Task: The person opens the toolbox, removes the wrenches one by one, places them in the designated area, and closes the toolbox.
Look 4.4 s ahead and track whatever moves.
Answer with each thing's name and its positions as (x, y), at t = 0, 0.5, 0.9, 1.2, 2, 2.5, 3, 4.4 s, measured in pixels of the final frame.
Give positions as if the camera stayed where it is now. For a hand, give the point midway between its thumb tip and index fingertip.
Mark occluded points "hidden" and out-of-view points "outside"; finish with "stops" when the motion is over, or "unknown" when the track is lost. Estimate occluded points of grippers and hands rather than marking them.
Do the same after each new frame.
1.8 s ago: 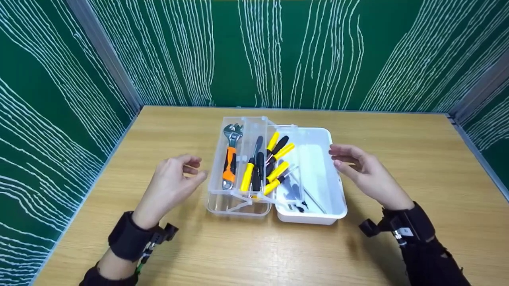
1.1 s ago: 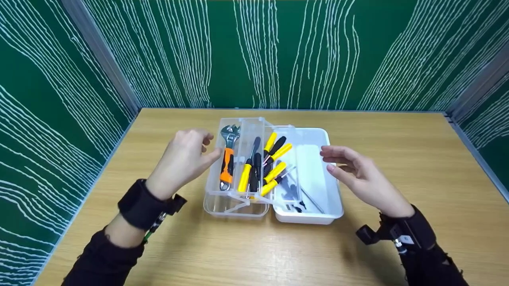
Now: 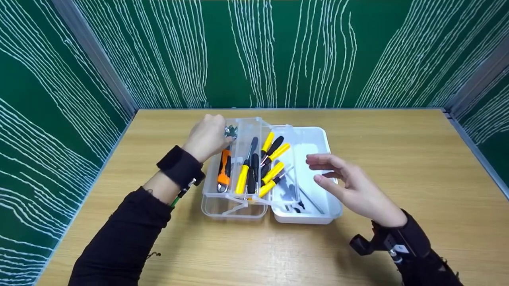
adjustable wrench with orange and black handle: (226, 159) (226, 158) (226, 158) (223, 158) (216, 156) (216, 150) (215, 144) (255, 157)
left hand: (240, 137) (243, 137) (242, 137) (242, 137) (237, 136) (236, 128) (229, 115) (260, 128)
right hand: (320, 168) (317, 171) (315, 174) (314, 174) (320, 169) (320, 166) (310, 163) (280, 170)

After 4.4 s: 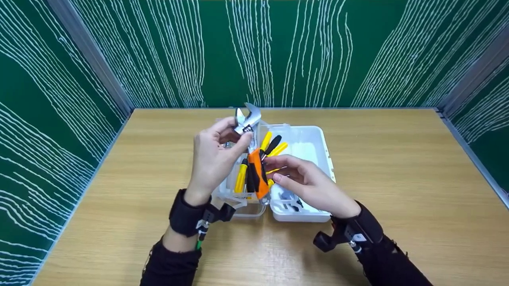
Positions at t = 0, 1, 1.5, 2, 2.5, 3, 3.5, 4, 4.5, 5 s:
adjustable wrench with orange and black handle: (254, 156) (268, 161) (273, 157) (293, 147) (316, 144) (334, 146) (344, 150) (349, 153) (353, 161) (353, 164)
left hand: (259, 127) (273, 133) (273, 133) (270, 133) (264, 132) (260, 130) (251, 127) (246, 123) (243, 122) (242, 121)
right hand: (278, 168) (278, 175) (283, 170) (302, 161) (325, 156) (343, 155) (352, 156) (357, 159) (361, 165) (364, 166)

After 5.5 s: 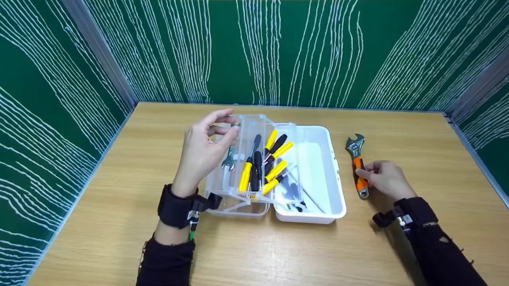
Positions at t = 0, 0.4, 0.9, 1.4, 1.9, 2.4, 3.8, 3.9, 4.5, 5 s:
left hand: (247, 119) (247, 118) (247, 118) (248, 119) (248, 120) (250, 122) (254, 130) (253, 129) (245, 127) (247, 127)
right hand: (369, 170) (370, 172) (371, 173) (372, 173) (373, 159) (375, 147) (352, 151) (350, 153) (341, 160) (335, 166)

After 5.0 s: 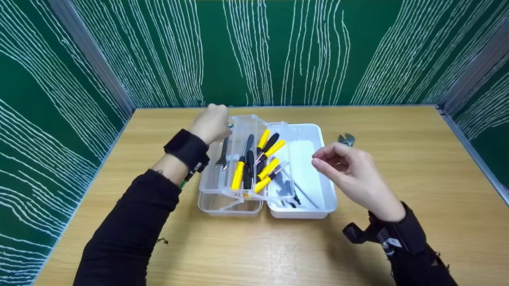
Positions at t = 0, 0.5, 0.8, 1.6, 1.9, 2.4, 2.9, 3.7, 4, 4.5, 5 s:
silver open-ended wrench: (225, 146) (225, 146) (225, 145) (224, 146) (223, 147) (223, 146) (222, 145) (221, 147) (218, 147) (214, 142) (214, 135)
left hand: (239, 128) (239, 128) (240, 127) (241, 120) (240, 119) (240, 123) (239, 119) (239, 130) (236, 130) (230, 120) (225, 110)
right hand: (323, 161) (316, 166) (314, 168) (309, 172) (309, 171) (309, 171) (310, 170) (310, 169) (312, 167) (312, 164) (306, 159)

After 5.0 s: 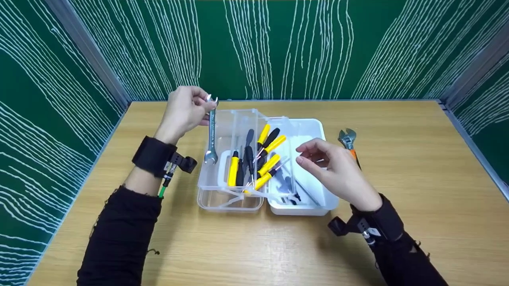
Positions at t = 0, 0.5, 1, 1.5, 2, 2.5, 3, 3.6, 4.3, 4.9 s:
silver open-ended wrench: (212, 130) (219, 129) (236, 136) (248, 139) (254, 142) (255, 142) (270, 133) (306, 132) (353, 140) (368, 149)
left hand: (223, 104) (228, 98) (241, 105) (250, 109) (256, 115) (254, 115) (240, 111) (231, 113) (223, 115) (213, 117)
right hand: (307, 156) (295, 152) (279, 150) (269, 156) (270, 161) (272, 160) (284, 151) (318, 150) (361, 151) (376, 159)

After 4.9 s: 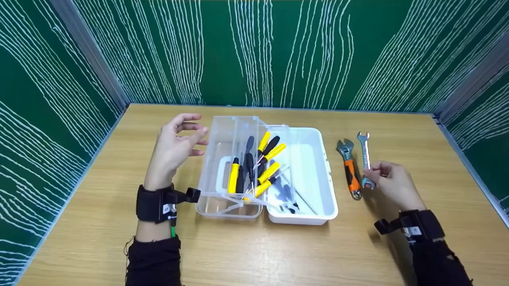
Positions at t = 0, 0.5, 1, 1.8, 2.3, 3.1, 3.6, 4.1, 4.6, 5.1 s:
left hand: (215, 123) (210, 125) (211, 128) (212, 131) (215, 137) (211, 159) (214, 181) (217, 184) (215, 175) (212, 168)
right hand: (373, 170) (377, 172) (378, 174) (377, 177) (377, 178) (342, 153) (332, 157) stops

